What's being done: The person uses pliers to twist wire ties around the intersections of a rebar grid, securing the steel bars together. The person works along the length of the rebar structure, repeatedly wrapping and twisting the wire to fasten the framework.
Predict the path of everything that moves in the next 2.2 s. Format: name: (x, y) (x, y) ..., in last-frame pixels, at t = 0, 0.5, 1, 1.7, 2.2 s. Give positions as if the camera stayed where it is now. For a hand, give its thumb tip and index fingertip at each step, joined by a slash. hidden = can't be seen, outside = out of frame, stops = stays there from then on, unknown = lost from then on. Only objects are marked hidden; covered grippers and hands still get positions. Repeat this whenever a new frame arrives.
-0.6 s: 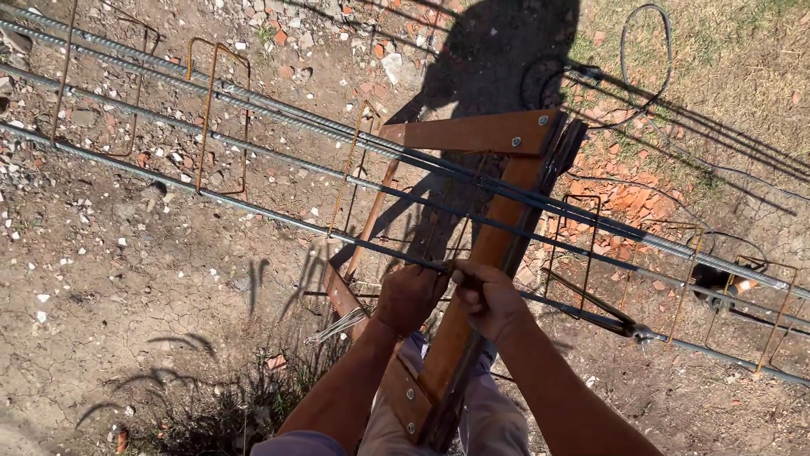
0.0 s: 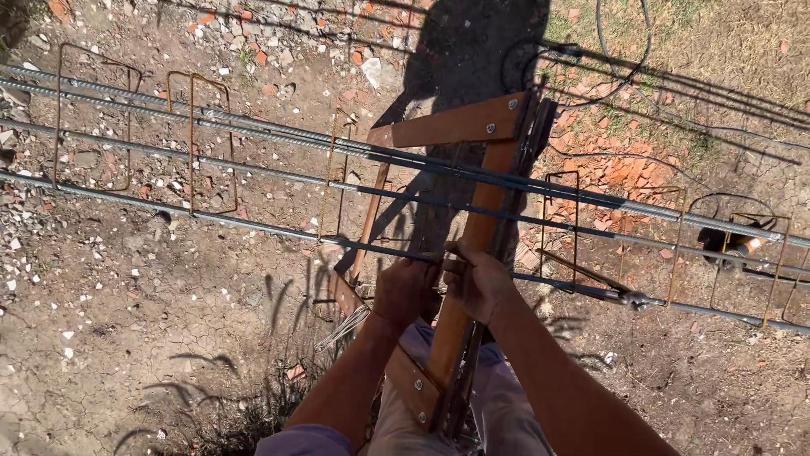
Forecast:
left hand: (437, 266)/(432, 270) (436, 268)/(428, 273) (436, 284)/(427, 282) (448, 281)/(437, 282) (438, 272)/(431, 287)
right hand: (462, 244)/(447, 249) (451, 255)/(447, 254) (439, 268)/(439, 261) (425, 258)/(429, 251) (433, 255)/(433, 252)

